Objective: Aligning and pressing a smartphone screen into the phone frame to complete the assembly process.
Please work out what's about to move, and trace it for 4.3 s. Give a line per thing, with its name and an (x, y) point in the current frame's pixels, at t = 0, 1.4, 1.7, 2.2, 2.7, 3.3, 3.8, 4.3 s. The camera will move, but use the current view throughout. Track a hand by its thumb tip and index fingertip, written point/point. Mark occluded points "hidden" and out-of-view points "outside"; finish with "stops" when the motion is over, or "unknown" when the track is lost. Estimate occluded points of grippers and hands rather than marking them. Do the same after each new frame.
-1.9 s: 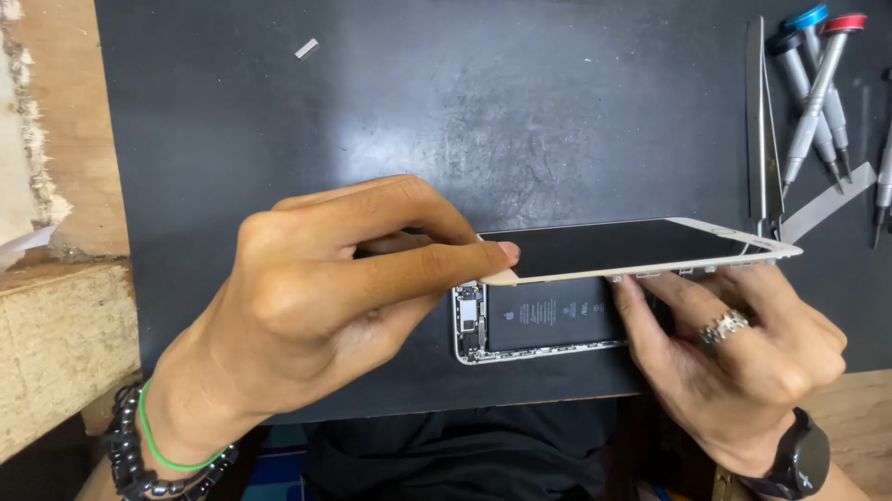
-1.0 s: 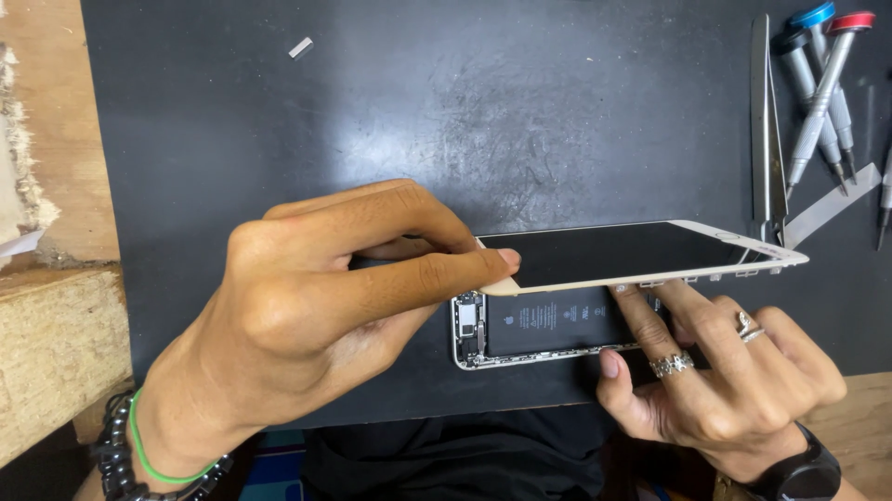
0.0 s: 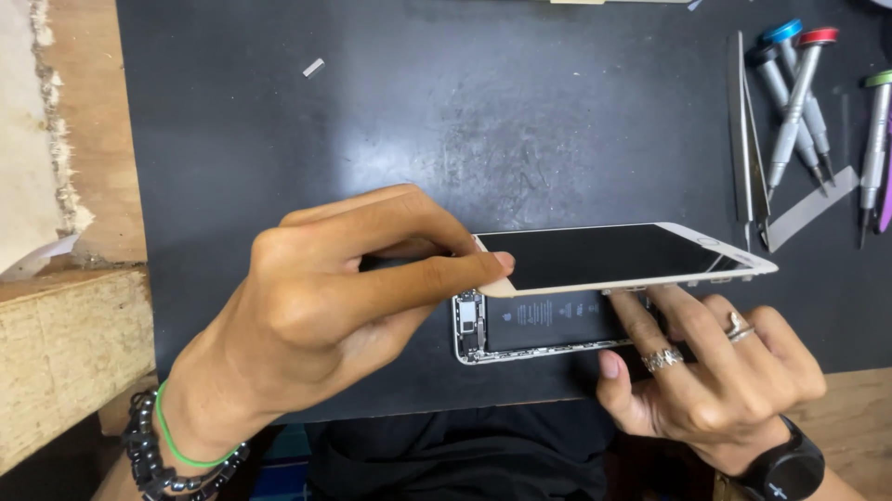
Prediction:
right hand: (609, 354)/(617, 288) (623, 379)/(620, 290) (647, 359)/(613, 287) (653, 370)/(632, 285) (639, 358)/(621, 285) (636, 358)/(622, 293) (630, 328)/(622, 289) (630, 275)/(653, 296)

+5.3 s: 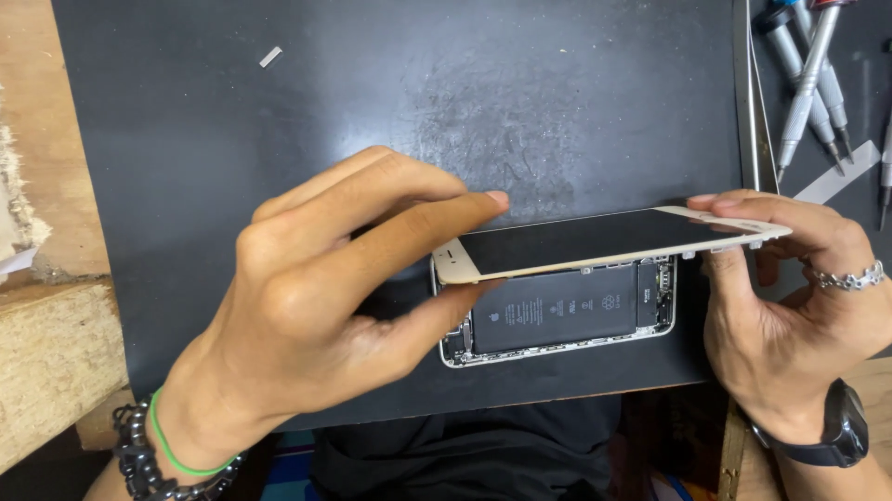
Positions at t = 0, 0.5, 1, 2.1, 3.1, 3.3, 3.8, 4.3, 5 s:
white-bezel smartphone screen: (596, 244) (596, 242) (586, 242) (587, 247) (603, 244) (604, 241) (601, 241) (600, 242) (623, 245)
left hand: (503, 256)/(492, 205) (492, 238)/(505, 240) (483, 236)/(497, 242) (473, 238)/(500, 250) (481, 231)/(517, 232) (483, 216)/(538, 250) (493, 222)/(555, 256) (493, 226)/(550, 257) (475, 240)/(531, 250)
right hand: (713, 213)/(737, 215) (697, 263)/(816, 298) (624, 268)/(632, 275) (584, 315)/(618, 289) (599, 302)/(600, 264) (605, 306)/(604, 267) (607, 308)/(609, 273) (622, 318)/(610, 271) (743, 222)/(744, 207)

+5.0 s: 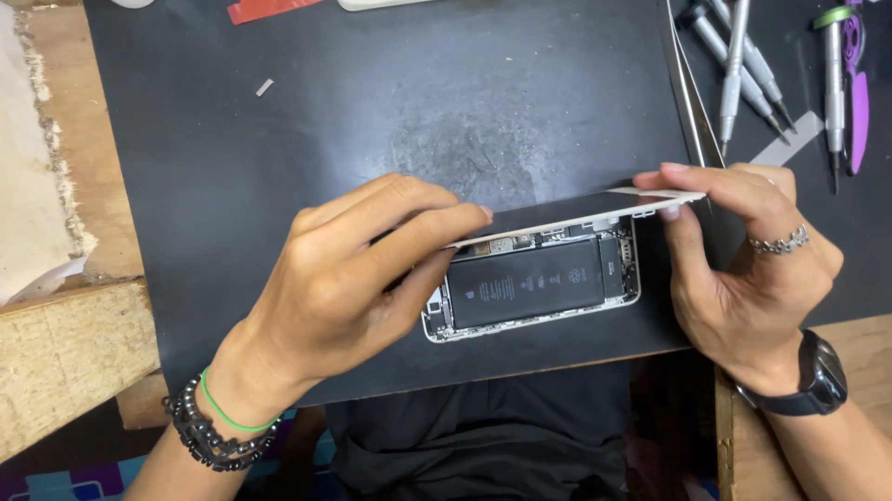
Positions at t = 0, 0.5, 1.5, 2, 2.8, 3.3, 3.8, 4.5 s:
white-bezel smartphone screen: (564, 214) (553, 230) (534, 258) (530, 266) (526, 267) (526, 268) (517, 272) (518, 272)
left hand: (433, 217)/(474, 218) (440, 289)/(472, 244) (439, 335)/(466, 282) (448, 342)/(454, 284) (443, 339)/(452, 278) (446, 347)/(451, 280) (445, 359)/(435, 257) (443, 356)/(415, 246)
right hand: (678, 189)/(675, 175) (676, 198)/(684, 200) (664, 278)/(666, 258) (642, 285)/(656, 268) (632, 286)/(649, 270) (632, 287)/(653, 262) (600, 317)/(616, 201) (607, 312)/(614, 194)

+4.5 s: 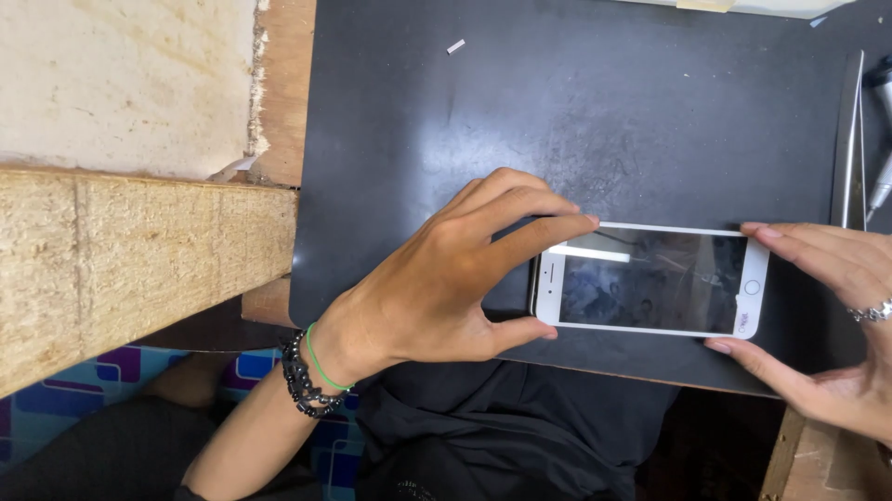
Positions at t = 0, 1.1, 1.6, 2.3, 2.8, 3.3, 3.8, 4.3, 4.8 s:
left hand: (557, 337)/(590, 228) (557, 345)/(575, 228) (558, 345)/(570, 228) (560, 346)/(573, 219) (558, 352)/(568, 222) (553, 348)/(559, 222) (555, 333)/(560, 218) (574, 300)/(567, 225) (573, 296)/(563, 234)
right hand: (710, 342)/(761, 231) (715, 337)/(744, 229) (717, 345)/(743, 234) (716, 352)/(741, 233) (713, 351)/(747, 229) unknown

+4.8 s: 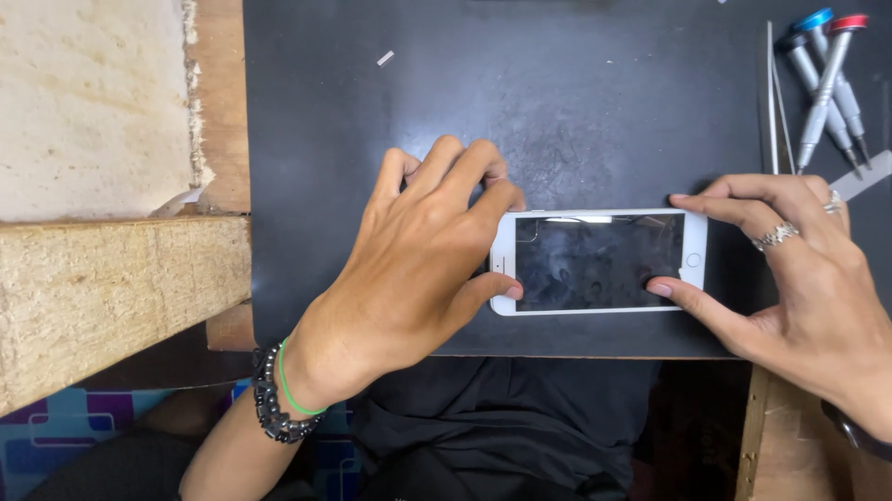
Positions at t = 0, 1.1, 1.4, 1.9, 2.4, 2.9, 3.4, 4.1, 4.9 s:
white-bezel smartphone screen: (598, 262) (652, 204) (654, 194) stops
left hand: (524, 284)/(502, 225) (534, 190)/(549, 193) (525, 180)/(546, 171) (519, 174)/(547, 164) (516, 174)/(543, 167) (517, 174)/(545, 171) (518, 173)/(546, 172) (529, 175)/(542, 180) (530, 177)/(548, 180)
right hand: (658, 283)/(682, 201) (678, 220)/(727, 183) (673, 211)/(725, 174) (675, 211)/(723, 165) (769, 198)/(756, 144) (766, 193)/(740, 167) (768, 195)/(736, 167) (783, 195)/(747, 155) (780, 188)/(736, 170)

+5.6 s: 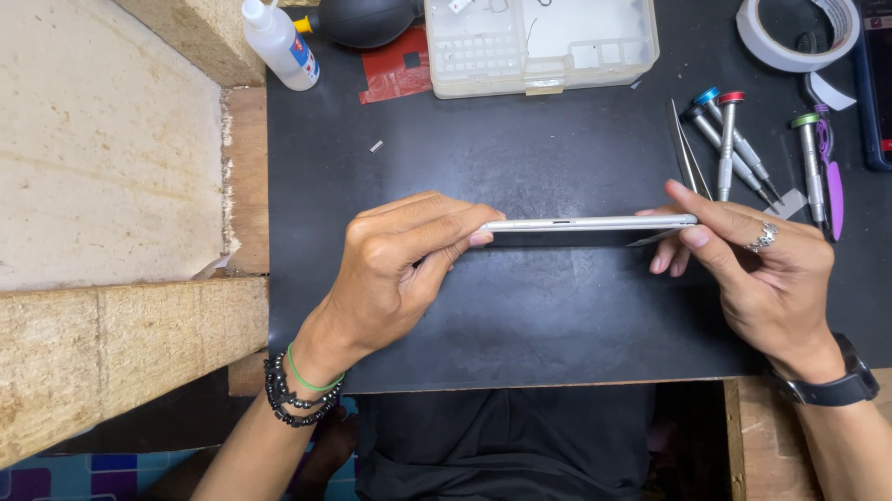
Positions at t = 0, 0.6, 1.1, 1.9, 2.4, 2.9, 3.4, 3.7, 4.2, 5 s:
left hand: (479, 228)/(495, 229) (478, 225)/(496, 227) (477, 223)/(495, 225) (477, 224)/(496, 226) (476, 226)/(498, 220) (479, 224)/(499, 218) (482, 227)/(499, 221) (484, 227)/(501, 221) (491, 226)/(502, 224) (501, 231)/(506, 228)
right hand: (686, 227)/(671, 186) (683, 219)/(664, 206) (679, 216)/(667, 205) (667, 218)/(667, 206) (661, 221)/(671, 207) (658, 221)/(666, 206) stops

